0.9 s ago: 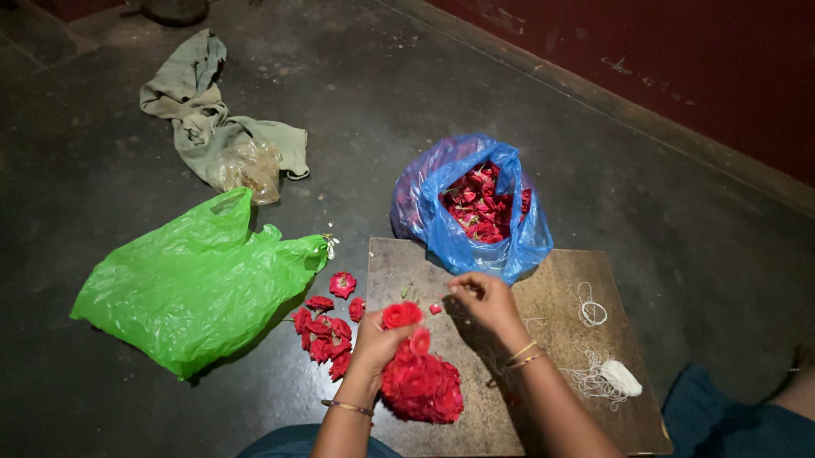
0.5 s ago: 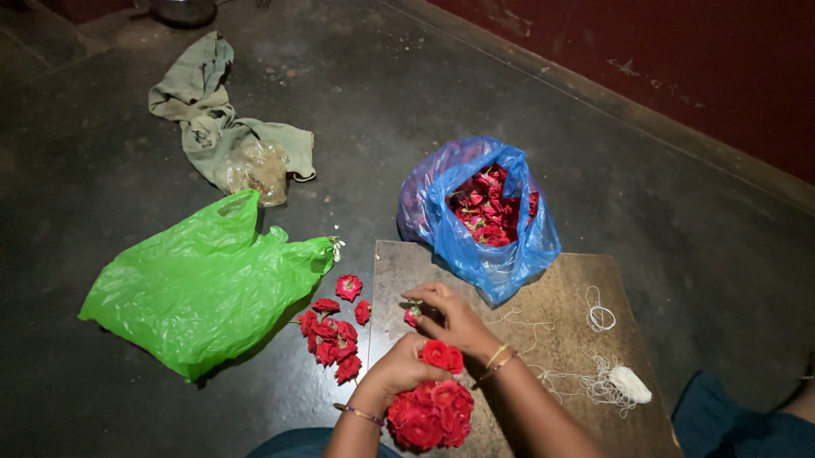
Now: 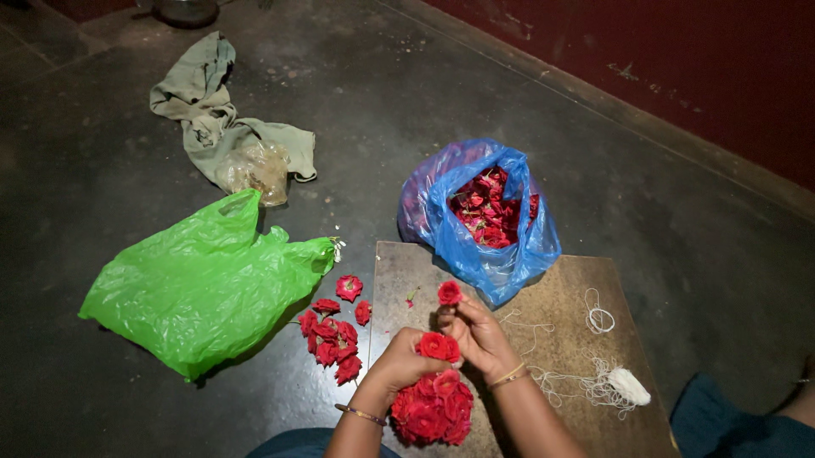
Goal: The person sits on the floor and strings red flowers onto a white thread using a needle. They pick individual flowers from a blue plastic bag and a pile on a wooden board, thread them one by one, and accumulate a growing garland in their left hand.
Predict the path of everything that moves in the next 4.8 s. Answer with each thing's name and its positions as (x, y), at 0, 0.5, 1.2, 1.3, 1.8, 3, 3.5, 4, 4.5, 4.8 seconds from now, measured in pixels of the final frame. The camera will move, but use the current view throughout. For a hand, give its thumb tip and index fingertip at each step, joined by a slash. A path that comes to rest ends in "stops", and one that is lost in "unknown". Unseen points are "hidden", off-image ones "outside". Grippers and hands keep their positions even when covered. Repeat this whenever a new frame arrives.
red rose garland: (432, 399) (434, 404) (435, 387) (435, 387) (437, 381) (437, 383) (438, 400) (436, 416) (431, 396) (431, 396)
small red rose: (450, 293) (370, 311) (356, 302) stops
handful of red roses: hidden hidden hidden hidden hidden (488, 228) (523, 220) (443, 302) (452, 300) (452, 300)
left hand: (448, 368)/(450, 358) (456, 377)/(460, 362) (447, 352)/(449, 344) (447, 351)/(449, 344) (450, 349)/(451, 342) (446, 345)/(447, 339) (462, 377)/(461, 369) (460, 401)/(460, 390) (446, 367)/(450, 353) (446, 364)/(450, 352)
right hand: (458, 301)/(449, 291) (410, 302)/(394, 298) (474, 239)/(481, 218) (473, 241)/(479, 216) (481, 235)/(480, 225) (476, 237)/(479, 230) (509, 228)/(515, 214) (441, 319)/(443, 286) (492, 307)/(486, 286) (478, 336)/(478, 328)

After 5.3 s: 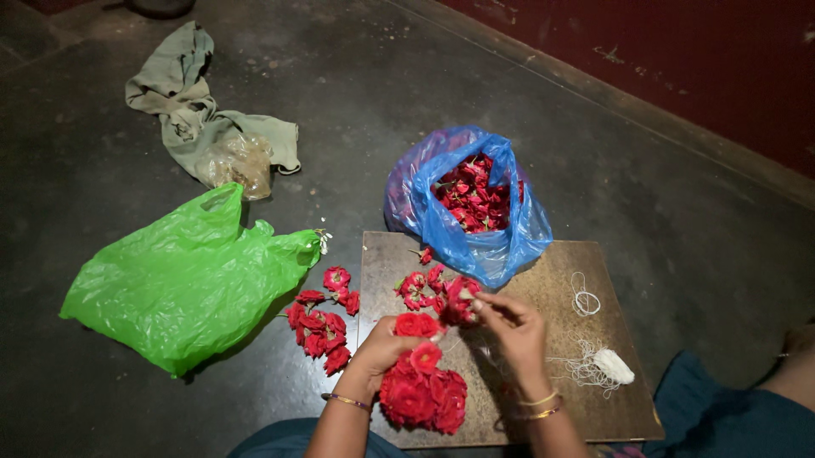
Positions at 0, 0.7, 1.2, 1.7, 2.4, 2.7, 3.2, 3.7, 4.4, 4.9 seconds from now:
red rose: (461, 296) (428, 311) (438, 343) (418, 312) (418, 306) (420, 309) (423, 311) (411, 304) (418, 306) (429, 327)
white thread: (550, 365) (550, 365) (550, 365) (508, 363) (536, 360) (510, 367) (503, 367) (508, 375) (506, 373) (506, 369)
left hand: (429, 341)/(435, 331) (422, 332)/(426, 319) (422, 359)/(430, 343) (420, 333)/(425, 317) (419, 325)/(425, 312) (419, 329)/(426, 311) (419, 329)/(423, 316) (414, 323)/(418, 306) (418, 325)/(418, 306) (418, 344)/(437, 326)
right hand: (476, 308)/(476, 297) (447, 331)/(442, 321) (450, 337)/(437, 318) (456, 306)/(460, 303) (441, 331)/(432, 319) (458, 303)/(435, 311) (470, 317)/(471, 336) (443, 348)/(448, 361) (450, 333)/(455, 350) (441, 322)/(439, 330)

